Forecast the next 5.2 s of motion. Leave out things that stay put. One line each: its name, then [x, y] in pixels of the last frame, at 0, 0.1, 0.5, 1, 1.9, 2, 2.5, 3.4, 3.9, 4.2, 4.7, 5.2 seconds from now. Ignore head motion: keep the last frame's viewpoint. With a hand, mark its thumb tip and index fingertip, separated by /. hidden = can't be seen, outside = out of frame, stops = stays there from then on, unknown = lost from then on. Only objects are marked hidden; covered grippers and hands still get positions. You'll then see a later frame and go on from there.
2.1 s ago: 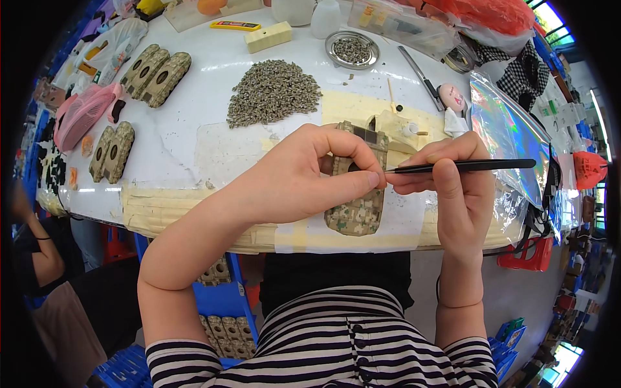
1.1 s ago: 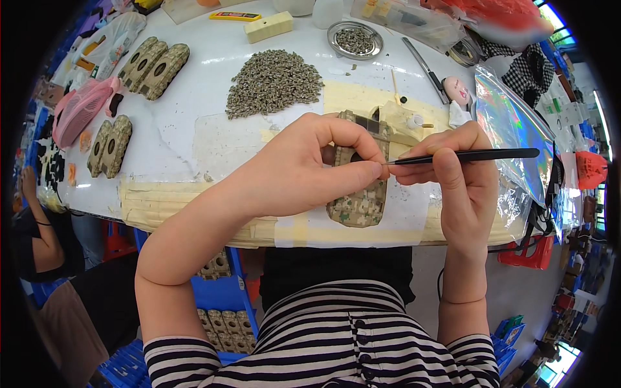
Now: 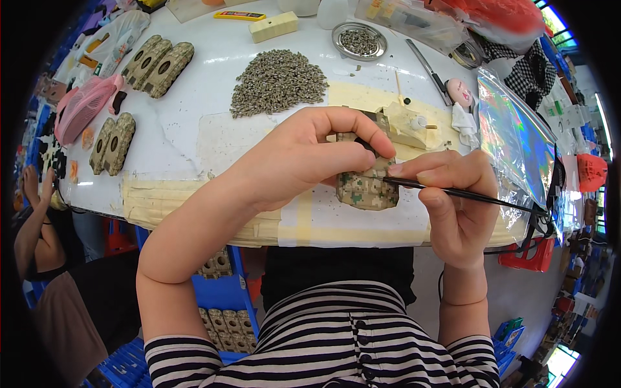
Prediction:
miniature camouflage vest: [366, 165] [366, 165] [366, 165] [366, 165] [366, 164] [366, 164] [367, 165] [369, 166] [369, 156] [369, 158] [366, 156] [363, 141]
black tweezers: [458, 193] [458, 193] [458, 192] [460, 190] [456, 196] [456, 196] [457, 194] [468, 184] [471, 172] [472, 171] [472, 174] [485, 167]
right hand: [409, 193]/[421, 180] [409, 193]/[421, 180] [410, 193]/[422, 180] [412, 191]/[423, 176] [405, 198]/[421, 179] [405, 198]/[421, 179] [407, 196]/[422, 177] [428, 187]/[437, 168] [449, 171]/[449, 153] [451, 169]/[449, 152] [453, 176]/[451, 152] [465, 137]/[463, 129]

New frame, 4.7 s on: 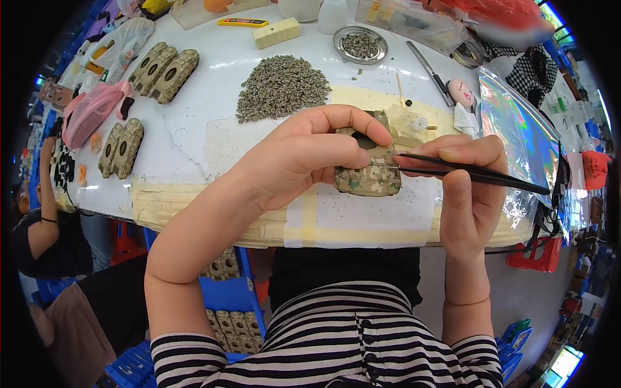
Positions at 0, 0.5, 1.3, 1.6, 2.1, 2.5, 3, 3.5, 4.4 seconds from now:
miniature camouflage vest: [368, 158] [364, 143] [366, 143] [367, 146] [366, 152] [367, 153] [367, 153] [365, 150] [363, 157]
black tweezers: [471, 173] [486, 166] [461, 157] [482, 164] [465, 159] [464, 160] [463, 159] [472, 153] [471, 205]
small wooden glue applicator: [431, 127] [431, 127] [427, 127] [448, 123] [417, 148] [417, 150] [416, 149] [439, 116] [427, 127]
left hand: [363, 158]/[382, 139] [354, 143]/[374, 125] [356, 135]/[379, 127] [359, 136]/[379, 129] [361, 140]/[381, 134] [361, 141]/[381, 135] [361, 142]/[380, 134] [359, 138]/[378, 133] [361, 143]/[375, 140]
right hand: [451, 175]/[450, 152] [465, 137]/[463, 129] [433, 132]/[441, 122] [452, 129]/[463, 123] [436, 141]/[430, 138] [437, 141]/[430, 141] [437, 140]/[430, 140] [449, 120]/[455, 119] [449, 200]/[446, 190]

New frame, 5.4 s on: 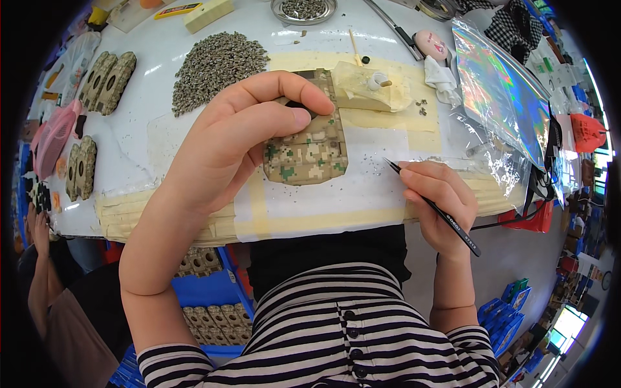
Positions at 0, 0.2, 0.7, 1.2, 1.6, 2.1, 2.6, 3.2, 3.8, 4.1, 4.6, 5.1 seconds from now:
miniature camouflage vest: [306, 134] [306, 133] [307, 134] [304, 130] [301, 136] [305, 134] [305, 134] [305, 135] [297, 119] [294, 114] [295, 123] [296, 121]
black tweezers: [434, 207] [433, 207] [462, 170] [459, 118] [419, 60] [417, 60] [415, 62] [422, 69] [448, 109] [441, 110] [435, 112] [435, 113]
left hand: [297, 115]/[318, 108] [296, 114]/[317, 108] [297, 115]/[318, 109] [300, 118]/[318, 110] [299, 119]/[321, 114] [300, 119]/[320, 112] [300, 119]/[320, 111] [299, 120]/[319, 112] [293, 103]/[312, 94] [289, 101]/[307, 91] [295, 109]/[310, 100] [293, 108]/[310, 98]
right hand: [399, 191]/[406, 176] [399, 190]/[406, 175] [442, 161]/[431, 156] [455, 106]/[423, 120] [380, 62]/[361, 92] [367, 73]/[355, 102] [359, 80]/[353, 104] [365, 86]/[356, 107] [382, 110]/[368, 93] [369, 115]/[361, 97] [359, 132]/[356, 105] [356, 132]/[353, 105]

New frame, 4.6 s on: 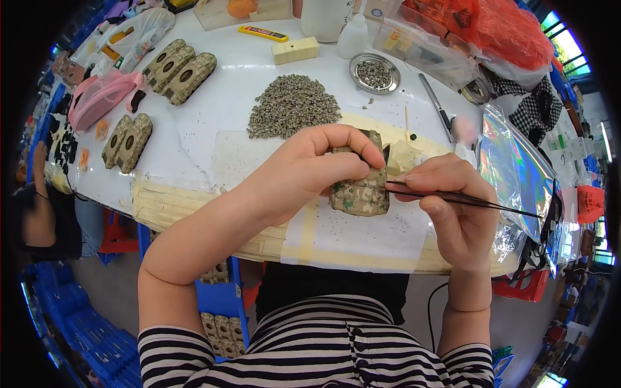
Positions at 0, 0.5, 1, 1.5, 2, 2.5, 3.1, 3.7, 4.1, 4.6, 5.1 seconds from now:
black tweezers: [460, 198] [460, 197] [459, 198] [459, 201] [460, 203] [460, 201] [459, 202] [466, 197] [479, 191] [451, 203] [478, 206]
left hand: [364, 170]/[374, 165] [361, 168]/[373, 163] [360, 169]/[373, 163] [361, 169]/[372, 161] [362, 171]/[373, 162] [366, 182]/[373, 163] [363, 184]/[368, 163] [365, 189]/[372, 167] [366, 175]/[373, 161] [364, 154]/[375, 157] [357, 142]/[373, 153]
right hand: [410, 201]/[412, 182] [408, 200]/[409, 181] [408, 199]/[409, 183] [405, 200]/[408, 183] [410, 201]/[409, 183] [407, 200]/[409, 184] [403, 200]/[406, 185] [430, 194]/[427, 178] [473, 193]/[457, 164] [430, 204]/[434, 164] [449, 182]/[456, 176]

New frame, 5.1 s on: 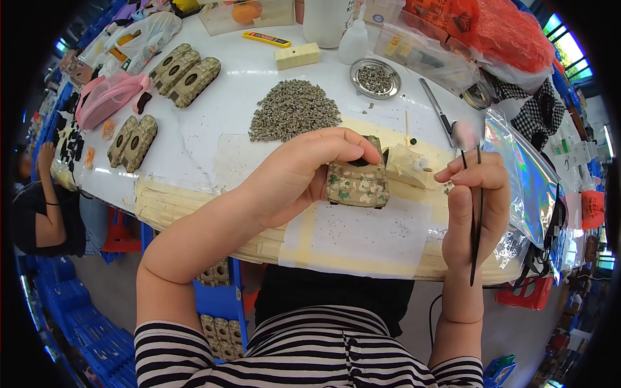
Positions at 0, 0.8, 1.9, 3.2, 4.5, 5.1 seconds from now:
miniature camouflage vest: [357, 175] [357, 171] [361, 192] [342, 152] [355, 164] [356, 166]
black tweezers: [475, 209] [455, 199] [451, 208] [474, 226] [391, 264] [388, 251]
small wooden glue applicator: [426, 169] [423, 166] [409, 198] [428, 164] stops
left hand: [354, 145]/[370, 157] [354, 152]/[370, 154] [369, 185]/[377, 182] [350, 125]/[355, 135] [365, 138]/[373, 144] [365, 138]/[373, 145]
right hand: [446, 185]/[453, 178] [430, 171]/[440, 166] [423, 191]/[416, 189] [480, 237]/[445, 183] [359, 265]/[368, 244] [353, 238]/[364, 235]

